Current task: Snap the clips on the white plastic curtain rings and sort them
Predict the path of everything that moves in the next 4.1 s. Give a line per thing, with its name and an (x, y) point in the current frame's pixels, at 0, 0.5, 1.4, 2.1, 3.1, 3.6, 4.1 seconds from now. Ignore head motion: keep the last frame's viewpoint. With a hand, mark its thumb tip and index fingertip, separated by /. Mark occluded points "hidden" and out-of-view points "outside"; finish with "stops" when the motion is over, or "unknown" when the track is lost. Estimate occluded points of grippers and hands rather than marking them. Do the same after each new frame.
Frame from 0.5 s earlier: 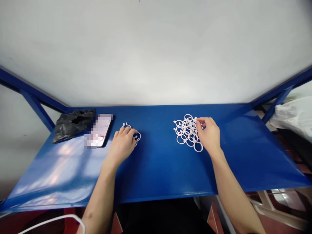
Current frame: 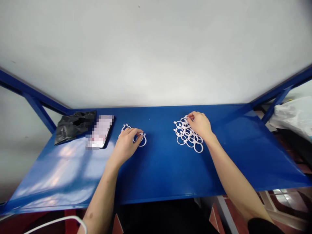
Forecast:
white plastic curtain ring: (141, 140) (156, 144) (160, 146) (188, 125) hidden hidden hidden
white plastic curtain ring: (137, 137) (137, 137) (137, 137) (137, 137) (160, 144) (163, 143) (201, 129)
left hand: (141, 135)/(143, 134) (153, 139)/(153, 135) (159, 143)/(164, 142) (136, 137)/(139, 134) (159, 142)/(161, 145) (157, 142)/(158, 143) (134, 133)/(135, 131)
right hand: (189, 117)/(188, 118) (166, 138)/(165, 134) (165, 148)/(159, 147) (184, 123)/(183, 121) (167, 143)/(162, 142) (166, 143)/(162, 142) (196, 127)/(195, 127)

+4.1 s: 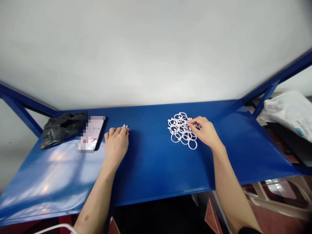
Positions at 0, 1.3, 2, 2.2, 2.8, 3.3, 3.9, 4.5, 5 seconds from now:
white plastic curtain ring: (124, 130) (158, 143) (156, 149) (162, 141) (181, 129) hidden hidden hidden hidden
white plastic curtain ring: (118, 138) (118, 138) (118, 138) (118, 138) (138, 140) (157, 145) (157, 144) (197, 122) hidden
left hand: (128, 133)/(129, 131) (155, 143)/(157, 140) (155, 144)/(160, 141) (149, 139)/(151, 130) (136, 135)/(137, 134) (156, 142)/(157, 140) (156, 144)/(158, 141) (147, 137)/(146, 131) (147, 138)/(147, 131)
right hand: (190, 124)/(189, 124) (160, 143)/(158, 140) (159, 147)/(156, 150) (165, 137)/(162, 137) (178, 128)/(174, 126) (160, 145)/(158, 144) (162, 144)/(157, 146) (194, 117)/(194, 118) (154, 155)/(151, 145)

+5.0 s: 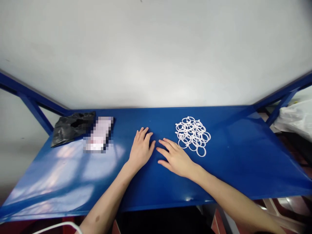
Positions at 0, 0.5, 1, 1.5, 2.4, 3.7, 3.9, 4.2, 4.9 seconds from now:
pair of white curtain rings: hidden hidden hidden hidden (190, 141) (160, 156) (160, 158) (161, 158) (164, 148)
left hand: (153, 141)/(153, 134) (153, 141)/(152, 134) (153, 141)/(152, 134) (153, 141)/(152, 134) (153, 140)/(153, 133) (161, 148)/(162, 147) (162, 148)/(161, 149) (163, 147)/(162, 150) (164, 152)/(161, 158)
right hand: (160, 160)/(157, 149) (160, 159)/(157, 149) (160, 159)/(157, 149) (160, 159)/(157, 148) (187, 145)/(185, 144) (164, 159)/(160, 160) (163, 161)/(160, 162) (162, 162)/(162, 163) (167, 152)/(168, 154)

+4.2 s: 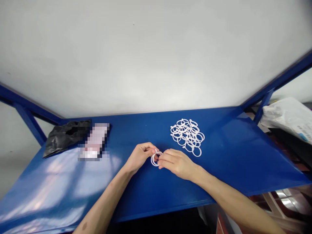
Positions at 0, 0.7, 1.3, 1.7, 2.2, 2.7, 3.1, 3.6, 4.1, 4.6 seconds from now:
pair of white curtain rings: (156, 159) (159, 150) (130, 134) (128, 135) stops
white plastic curtain ring: hidden hidden (182, 132) (168, 146) (161, 147) (127, 134) stops
pair of white curtain rings: hidden hidden hidden hidden hidden (181, 137) (170, 147) (165, 147) (167, 145) (165, 148)
left hand: (158, 149)/(158, 153) (160, 154)/(158, 161) (128, 139)/(137, 133) (161, 153)/(164, 148) (162, 154)/(162, 158) (131, 137)/(133, 134) (163, 156)/(165, 152) (161, 154)/(163, 155) (162, 151)/(166, 147) (164, 153)/(163, 154)
right hand: (159, 165)/(159, 166) (163, 154)/(164, 157) (180, 136)/(179, 136) (169, 150)/(171, 152) (165, 152)/(165, 154) (183, 139)/(178, 137) (168, 146)/(168, 147) (170, 150)/(165, 146) (169, 149)/(169, 152) (166, 152)/(166, 156)

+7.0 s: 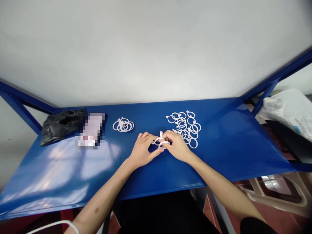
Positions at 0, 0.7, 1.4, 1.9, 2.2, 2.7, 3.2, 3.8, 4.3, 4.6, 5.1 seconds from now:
small bunch of white curtain rings: (160, 142) (149, 143) (147, 143) (151, 144) (151, 143) (151, 141) (155, 139) (157, 138) (156, 138) (156, 137) (137, 125)
white plastic curtain ring: (162, 136) (160, 136) (161, 136) (153, 141) (151, 141) (151, 140) (156, 138) (158, 137) (156, 138) (157, 136) (137, 125)
left hand: (160, 145)/(160, 141) (148, 140)/(155, 134) (144, 138)/(146, 137) (145, 136)/(148, 129) (140, 138)/(145, 131) (149, 145)/(152, 135) (131, 127)/(123, 120) (161, 147)/(159, 146) (152, 142)/(153, 149) (151, 141)/(153, 146) (138, 131)/(139, 130)
right hand: (161, 140)/(163, 144) (161, 140)/(160, 140) (165, 141)/(159, 141) (159, 146)/(155, 146) (154, 150)/(152, 148) (155, 146)/(152, 146) (159, 142)/(158, 144) (162, 144)/(158, 144) (159, 144)/(156, 146) (159, 142)/(158, 145) (175, 132)/(173, 128)

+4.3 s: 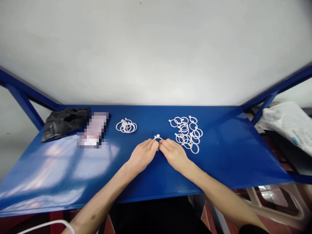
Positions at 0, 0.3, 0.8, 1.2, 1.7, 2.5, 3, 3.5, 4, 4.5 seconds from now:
small bunch of white curtain rings: (158, 141) (159, 140) (140, 127) (128, 127) stops
white plastic curtain ring: (158, 140) (159, 139) (140, 126) hidden hidden hidden hidden hidden hidden hidden
pair of white curtain rings: hidden hidden hidden (188, 141) (183, 140) (161, 145) (160, 147) (160, 144) (160, 144) (160, 141)
left hand: (154, 145)/(155, 152) (153, 144)/(155, 149) (141, 132)/(142, 132) (135, 131)/(132, 129) (150, 137)/(151, 135) (155, 143)/(159, 140) (155, 142)/(158, 142) (159, 149)/(158, 151) (157, 149)/(158, 153) (158, 144)/(157, 150)
right hand: (161, 147)/(158, 148) (161, 145)/(159, 148) (177, 136)/(175, 132) (188, 144)/(185, 141) (180, 141)/(181, 140) (162, 150)/(161, 150) (164, 151)/(161, 152) (162, 148)/(161, 150) (163, 148)/(164, 150) (163, 144)/(163, 147)

